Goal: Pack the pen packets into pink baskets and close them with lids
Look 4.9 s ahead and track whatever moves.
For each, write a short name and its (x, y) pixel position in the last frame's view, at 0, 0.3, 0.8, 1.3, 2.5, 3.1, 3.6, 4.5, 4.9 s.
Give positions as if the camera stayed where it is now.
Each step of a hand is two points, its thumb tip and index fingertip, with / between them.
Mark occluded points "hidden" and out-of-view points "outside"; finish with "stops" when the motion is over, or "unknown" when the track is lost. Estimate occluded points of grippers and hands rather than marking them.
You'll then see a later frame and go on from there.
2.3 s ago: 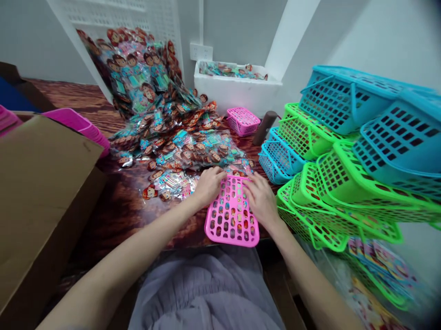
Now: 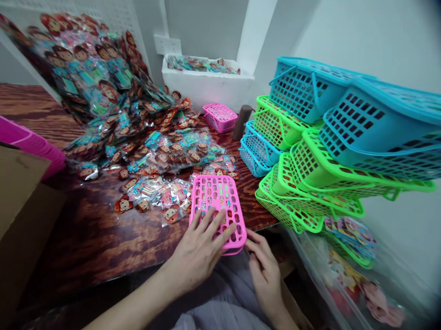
filled pink basket with lid: (217, 211) (217, 209) (217, 209) (218, 203) (217, 202) (219, 204) (217, 203) (217, 206) (216, 207)
left hand: (221, 245)/(236, 226) (220, 245)/(236, 227) (218, 249)/(235, 227) (233, 244)/(238, 220) (199, 204)/(195, 215) (196, 168)/(194, 175) (193, 173)/(192, 179) (231, 168)/(225, 172) (239, 169)/(228, 174)
right hand: (251, 252)/(240, 239) (242, 194)/(241, 188) (231, 180)/(234, 189) (230, 186)/(227, 184) (239, 208)/(236, 200) (222, 175)/(221, 166) (228, 177)/(227, 172) (240, 216)/(245, 230) (240, 189)/(241, 197)

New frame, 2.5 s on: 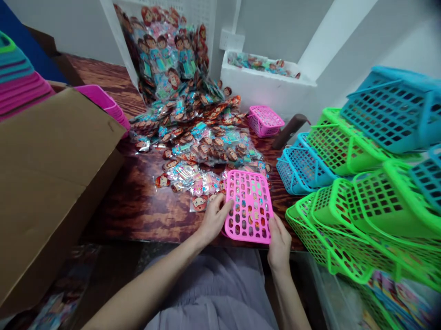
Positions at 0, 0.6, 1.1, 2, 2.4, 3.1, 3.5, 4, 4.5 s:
left hand: (231, 202)/(225, 211) (234, 167)/(229, 173) (230, 170)/(228, 176) (268, 176)/(260, 178) (279, 181)/(263, 182) (274, 174)/(261, 181) (272, 173)/(262, 178) (234, 219)/(221, 228) (234, 221)/(223, 233)
right hand: (270, 220)/(266, 211) (259, 181)/(259, 171) (267, 185)/(264, 180) (272, 229)/(272, 245) (277, 202)/(274, 210) (268, 184)/(266, 181) (269, 185)/(264, 185) (271, 231)/(275, 250) (271, 227)/(273, 243)

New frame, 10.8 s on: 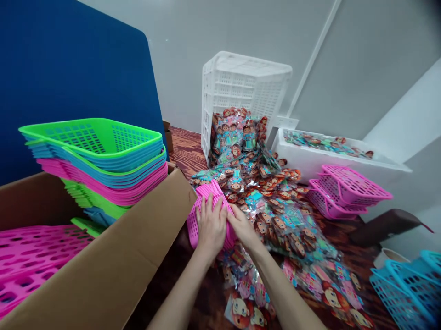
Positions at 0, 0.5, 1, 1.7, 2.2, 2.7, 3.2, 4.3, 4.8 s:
stack of nested pink baskets: (210, 215) (207, 221) (213, 226) (210, 231) (208, 228) (203, 233) (198, 247) hidden (178, 166)
empty pink basket: hidden (235, 209) (293, 186) (324, 321) stops
empty pink basket: hidden hidden hidden hidden hidden (239, 221) (319, 215) hidden hidden
left hand: (223, 209)/(222, 199) (226, 214)/(217, 200) (219, 229)/(214, 210) (216, 225)/(214, 209) (214, 222)/(215, 209) (225, 232)/(215, 213) (209, 254)/(203, 219) unknown
right hand: (224, 209)/(220, 206) (248, 205)/(244, 206) (305, 213)/(303, 202) (244, 243)/(239, 234) (215, 207)/(219, 218) (248, 215)/(251, 219) (343, 243)/(337, 239) unknown

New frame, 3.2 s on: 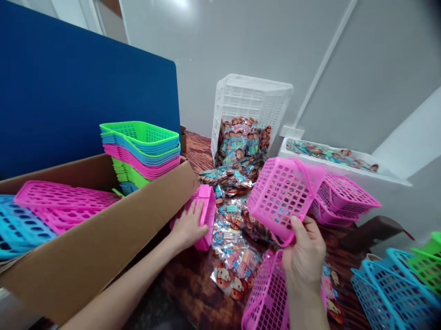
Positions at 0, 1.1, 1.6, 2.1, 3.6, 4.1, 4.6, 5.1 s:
stack of nested pink baskets: (196, 216) hidden (186, 161) (194, 166) stops
empty pink basket: (274, 298) (274, 298) (274, 298) (274, 298) outside (172, 286) (174, 266) (175, 250)
empty pink basket: (285, 197) hidden hidden (254, 225) (202, 202) stops
bunch of pen packets: hidden hidden hidden hidden hidden hidden (225, 247) (249, 300)

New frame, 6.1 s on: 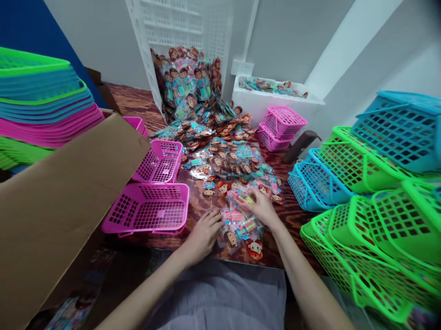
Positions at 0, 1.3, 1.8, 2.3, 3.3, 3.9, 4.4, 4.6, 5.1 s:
bunch of pen packets: (240, 227) (228, 230) (230, 233) (229, 235) (218, 252) (218, 262) (220, 254) stops
cartoon pen packet: hidden hidden hidden hidden (243, 236) (243, 234) (230, 227) (224, 228) (224, 235)
left hand: (218, 230)/(228, 224) (203, 236)/(202, 210) (204, 236)/(205, 212) (214, 242)/(222, 218) (205, 250)/(211, 247) (204, 260)/(211, 258) (209, 251)/(217, 248) (213, 249)/(221, 245) (213, 249)/(218, 247)
right hand: (242, 203)/(248, 200) (238, 242)/(229, 224) (241, 244)/(232, 232) (240, 243)/(231, 231) (252, 219)/(250, 222) (254, 235)/(248, 230) (236, 234)/(232, 226) (226, 234)/(224, 230) (233, 247)/(228, 237)

